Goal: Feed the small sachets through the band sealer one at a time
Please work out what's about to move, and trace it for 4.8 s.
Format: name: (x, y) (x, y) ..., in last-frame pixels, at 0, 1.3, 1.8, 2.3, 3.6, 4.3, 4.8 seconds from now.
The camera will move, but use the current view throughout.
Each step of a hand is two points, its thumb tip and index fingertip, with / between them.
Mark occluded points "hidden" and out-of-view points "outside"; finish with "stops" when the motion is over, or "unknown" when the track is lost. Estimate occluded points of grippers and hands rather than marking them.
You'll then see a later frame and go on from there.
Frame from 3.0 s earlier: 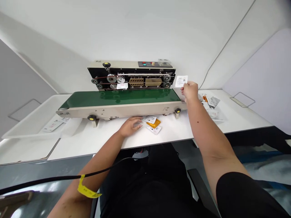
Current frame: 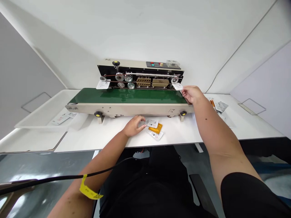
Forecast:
white sachet: (177, 87) (145, 85) (145, 85) (145, 85) (145, 85) hidden hidden
white sachet: (152, 124) (149, 121) (185, 86) (172, 86) stops
orange sachet: (156, 128) (155, 128) (156, 126) (156, 126) (165, 119) (184, 86) (171, 86)
white sachet: (156, 134) (156, 134) (156, 134) (156, 134) (146, 115) (147, 117) (148, 118)
left hand: (146, 125)/(145, 122) (146, 123)/(144, 122) (149, 130)/(148, 126) (149, 129)/(148, 125) (143, 118)/(140, 119) (143, 120)/(141, 122) (144, 120)/(142, 122)
right hand: (180, 86)/(183, 86) (153, 132)/(153, 125) (187, 89)/(186, 90) unknown

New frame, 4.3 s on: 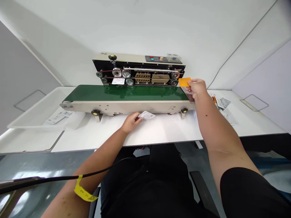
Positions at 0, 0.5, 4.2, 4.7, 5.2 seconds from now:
orange sachet: (185, 82) (171, 82) hidden hidden hidden
white sachet: (146, 115) (147, 116) (127, 71) stops
left hand: (142, 118)/(140, 120) (143, 118)/(141, 120) (146, 123)/(145, 126) stops
right hand: (187, 81)/(189, 81) (183, 83)/(183, 83) unknown

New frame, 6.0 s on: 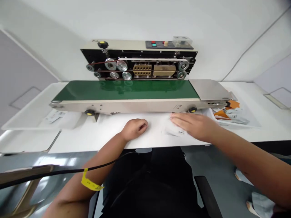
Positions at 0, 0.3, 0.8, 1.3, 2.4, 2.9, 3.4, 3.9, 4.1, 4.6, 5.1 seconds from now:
white sachet: hidden hidden hidden hidden hidden (132, 122) (147, 115) (184, 76) (179, 76) (162, 75) (162, 75)
white sachet: hidden hidden hidden hidden (145, 139) (139, 138) (138, 136) (139, 135) (139, 134) (140, 133) (131, 122)
orange sachet: hidden hidden hidden (166, 131) (167, 124) (166, 123) (166, 124) stops
left hand: (145, 127)/(146, 128) (143, 121)/(142, 123) (153, 140)/(155, 120) (152, 138)/(155, 120) (141, 141)/(150, 132) (131, 124)/(132, 122) (139, 132)/(138, 128) (145, 153)/(148, 133) (142, 150)/(147, 134) (134, 133)/(137, 133) (128, 127)/(127, 125)
right hand: (181, 125)/(169, 122) (158, 127)/(151, 125) (157, 136)/(158, 121) (162, 134)/(159, 123) (162, 141)/(153, 134) (163, 135)/(158, 128) (154, 119)/(151, 113) (187, 76)/(190, 76) (189, 72)/(189, 72) (148, 141)/(144, 131) (149, 140)/(145, 132)

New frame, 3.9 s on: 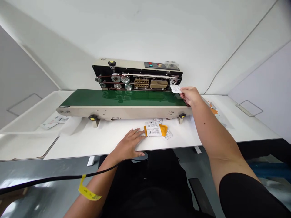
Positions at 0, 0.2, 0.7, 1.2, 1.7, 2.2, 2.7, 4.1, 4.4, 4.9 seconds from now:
white sachet: (176, 89) (171, 89) (158, 88) (158, 88) (158, 88) (158, 88) (158, 88) hidden hidden hidden
white sachet: (138, 137) (139, 137) (140, 135) (132, 126) (143, 138) (186, 91) (173, 88) (136, 89) stops
white sachet: (154, 131) (154, 131) (154, 131) (154, 131) (154, 131) (154, 131) (154, 131) (160, 128) (176, 112) (175, 88)
white sachet: (152, 125) (152, 125) (152, 125) (152, 125) (152, 125) (152, 125) (152, 125) (144, 128) stops
orange sachet: (146, 131) (146, 131) (146, 131) (146, 131) (146, 131) (146, 131) (146, 131) (143, 137) stops
left hand: (144, 155)/(146, 137) (141, 153)/(146, 137) (135, 136)/(137, 136) (130, 130)/(128, 129) (137, 141)/(139, 142) (137, 143)/(140, 136) (138, 142)/(141, 136) (142, 142)/(143, 133) stops
right hand: (178, 89)/(180, 89) (178, 86)/(179, 86) (146, 143)/(143, 133) (148, 142)/(144, 135) (149, 143)/(145, 132) (188, 98)/(188, 91) (181, 90)/(181, 88) (160, 129)/(161, 127) (180, 113)/(182, 109) (177, 89)/(179, 88)

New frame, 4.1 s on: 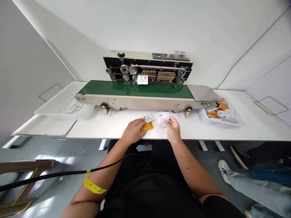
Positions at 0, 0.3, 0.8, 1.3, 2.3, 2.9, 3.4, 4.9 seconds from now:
white sachet: (163, 119) (180, 103) (182, 80) (169, 79) (169, 79) (169, 79) (169, 79) hidden
white sachet: (148, 118) (147, 118) (147, 118) (148, 120) (146, 125) (144, 124) (146, 131) (171, 112)
left hand: (146, 130)/(147, 123) (145, 131)/(147, 123) (145, 131)/(147, 123) (146, 130)/(146, 120) (146, 130)/(146, 121) (145, 130)/(143, 118) (148, 138)/(150, 123) (147, 135)/(150, 124)
right hand: (164, 120)/(165, 118) (184, 104)/(187, 101) (183, 81)/(186, 80) (153, 130)/(151, 123) (150, 132)/(148, 123) (150, 133)/(151, 116) (151, 134)/(148, 122) (173, 118)/(175, 118)

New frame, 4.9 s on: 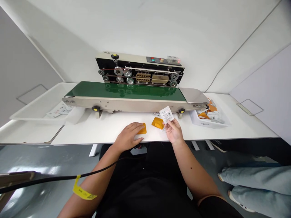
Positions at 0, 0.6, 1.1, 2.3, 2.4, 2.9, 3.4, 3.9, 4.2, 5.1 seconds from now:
white sachet: (166, 114) (181, 83) (135, 81) (135, 81) (135, 81) (135, 81) (135, 81) (135, 81) (135, 81) hidden
orange sachet: (141, 129) (141, 129) (137, 127) (138, 124) (138, 125) (154, 112) (179, 83) (162, 81) stops
orange sachet: (158, 123) (158, 123) (158, 123) (158, 123) (158, 123) (139, 127) (139, 128) (141, 130) (141, 137) (138, 131)
white sachet: hidden (164, 127) (164, 127) (149, 129) (149, 130) (152, 126) stops
left hand: (142, 138)/(146, 126) (144, 144)/(147, 132) (132, 126)/(134, 125) (130, 127)/(131, 129) (130, 128)/(131, 130) (136, 132)/(139, 127) (137, 133)/(142, 128) (144, 140)/(145, 125) (142, 143)/(148, 133) (134, 131)/(139, 127)
right hand: (168, 120)/(170, 120) (187, 85)/(184, 86) (160, 107)/(157, 104) (145, 131)/(143, 120) (145, 130)/(144, 120) (160, 116)/(158, 110) (182, 85)/(185, 83) (170, 102)/(166, 101) (149, 133)/(146, 123) (143, 137)/(139, 126)

